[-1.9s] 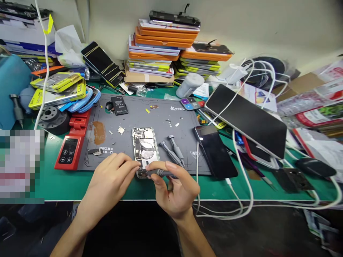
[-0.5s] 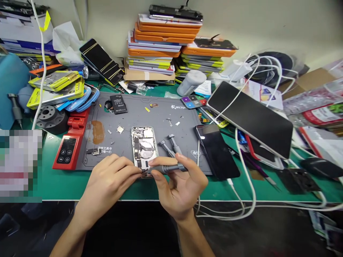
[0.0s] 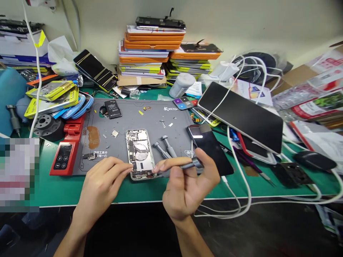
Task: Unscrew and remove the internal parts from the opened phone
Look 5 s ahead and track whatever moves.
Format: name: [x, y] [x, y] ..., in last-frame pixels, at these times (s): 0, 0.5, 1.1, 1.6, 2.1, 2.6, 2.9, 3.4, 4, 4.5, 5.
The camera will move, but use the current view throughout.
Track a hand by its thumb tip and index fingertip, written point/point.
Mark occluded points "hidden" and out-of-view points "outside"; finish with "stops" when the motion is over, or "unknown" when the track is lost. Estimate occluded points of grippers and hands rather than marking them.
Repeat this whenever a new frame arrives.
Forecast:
gray precision screwdriver: [181, 166] [148, 170] [145, 168] [150, 176] [113, 142] [136, 132] [180, 140] [187, 148] [185, 151] [182, 155] [180, 158]
left hand: [127, 169]/[132, 169] [127, 168]/[128, 169] [126, 168]/[127, 169] [76, 179]/[81, 175] [69, 176]/[76, 173] [72, 175]/[79, 177] [78, 172]/[82, 174] [78, 165]/[79, 155] [91, 144]/[92, 144] [115, 171]/[115, 168] [114, 167]/[118, 171]
right hand: [176, 168]/[192, 151] [139, 169]/[136, 173] [140, 168]/[134, 168] [140, 175]/[135, 176] [106, 147]/[109, 151] [125, 133]/[121, 121] [180, 144]/[187, 122] [174, 149]/[194, 131] [172, 154]/[189, 136] [170, 157]/[187, 141] [166, 156]/[179, 137]

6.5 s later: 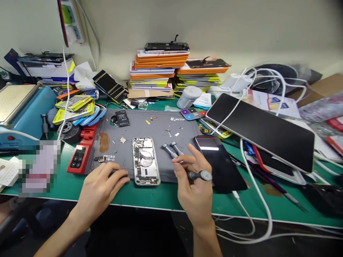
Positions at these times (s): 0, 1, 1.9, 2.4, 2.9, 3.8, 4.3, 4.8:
gray precision screwdriver: [197, 175] [177, 186] [150, 186] [151, 189] [159, 190] [155, 194] [154, 188] [183, 163]
left hand: [126, 176]/[126, 172] [133, 184]/[140, 176] [131, 183]/[137, 176] [131, 185]/[137, 180] [127, 184]/[140, 180] [127, 184]/[139, 180] [128, 185]/[140, 180] [132, 182]/[139, 178]
right hand: [177, 165]/[188, 145] [167, 174]/[161, 163] [153, 179]/[142, 176] [155, 179]/[143, 177] [163, 183]/[144, 180] [157, 183]/[142, 181] [155, 179]/[142, 175] [176, 168]/[190, 149]

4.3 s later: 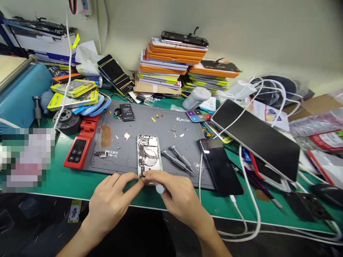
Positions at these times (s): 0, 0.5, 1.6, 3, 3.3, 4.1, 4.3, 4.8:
gray precision screwdriver: [160, 188] [194, 165] [144, 159] [156, 169] [156, 169] [156, 170] [173, 173] [163, 176]
left hand: [130, 184]/[143, 179] [135, 180]/[143, 176] [124, 182]/[130, 188] [130, 184]/[138, 184] [130, 185]/[139, 182] [128, 187]/[138, 183] [127, 184]/[135, 182] [133, 180]/[141, 173]
right hand: [160, 179]/[148, 174] [184, 169]/[205, 151] [140, 165]/[146, 151] [157, 170]/[165, 148] [159, 170]/[166, 148] [161, 173]/[168, 148] [175, 174]/[192, 146] [156, 178]/[175, 170]

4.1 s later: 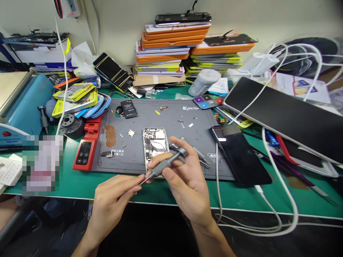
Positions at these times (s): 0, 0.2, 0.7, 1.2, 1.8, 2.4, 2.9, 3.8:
gray precision screwdriver: [163, 166] [181, 168] [171, 172] [167, 172] [164, 173] [162, 172] [210, 130] [170, 151]
gray precision screwdriver: [183, 151] [183, 151] [183, 151] [183, 151] [183, 151] [183, 151] [183, 151] [172, 166]
left hand: [137, 185]/[146, 180] [135, 183]/[144, 179] [141, 178]/[149, 170] [142, 179]/[149, 170] [142, 179]/[150, 170] [133, 181]/[142, 183] [123, 179]/[119, 198] [133, 184]/[139, 189]
right hand: [168, 169]/[173, 141] [184, 169]/[199, 137] [165, 174]/[182, 164] [161, 177]/[175, 168] [168, 176]/[175, 169] [169, 173]/[173, 167] [206, 137]/[210, 120] [183, 164]/[180, 154]

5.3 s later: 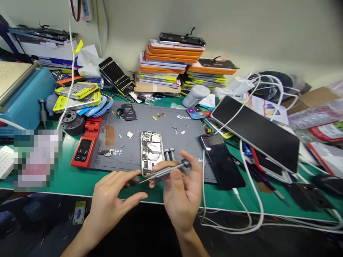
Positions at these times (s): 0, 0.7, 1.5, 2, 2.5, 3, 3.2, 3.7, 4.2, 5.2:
gray precision screwdriver: [166, 171] [172, 166] [163, 166] [163, 166] [162, 171] [168, 171] [168, 167] [172, 170] [173, 169] [168, 164]
left hand: [146, 191]/[141, 174] [137, 180]/[143, 177] [136, 179]/[142, 176] [128, 163]/[129, 160] [131, 164]/[134, 169] [136, 167]/[139, 169] [136, 168]/[140, 169] [138, 172]/[141, 172] [138, 173]/[141, 173] [123, 165]/[127, 167]
right hand: [176, 171]/[182, 154] [165, 169]/[178, 157] [168, 165]/[173, 156] [169, 167]/[170, 158] [160, 173]/[167, 168] [175, 172]/[190, 156] [173, 170]/[188, 155] [175, 172]/[192, 154] [176, 172]/[193, 155] [162, 168]/[183, 157]

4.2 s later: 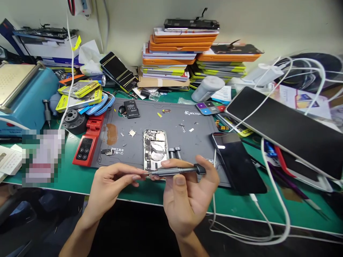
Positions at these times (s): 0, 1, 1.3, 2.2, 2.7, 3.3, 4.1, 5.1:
gray precision screwdriver: [178, 153] [178, 153] [178, 153] [178, 153] [178, 153] [178, 153] [188, 154] [190, 159]
gray precision screwdriver: [175, 171] [164, 165] [150, 161] [141, 168] [154, 178] [229, 142] [204, 146] [204, 146]
small black and silver phone speaker module: [108, 151] [108, 151] [108, 151] [108, 151] [106, 152] [132, 163] [131, 160] [131, 160]
left hand: [138, 174]/[141, 174] [122, 165]/[127, 167] [126, 167]/[133, 163] [130, 170]/[139, 172] [107, 155]/[107, 146] [134, 163]/[131, 164] [122, 157]/[124, 153] [115, 161]/[121, 156]
right hand: [179, 175]/[197, 157] [164, 169]/[184, 159] [157, 168]/[166, 153] [161, 169]/[156, 161] [161, 167]/[154, 159] [214, 149]/[228, 132] [182, 152]/[183, 158] [188, 158]/[189, 149]

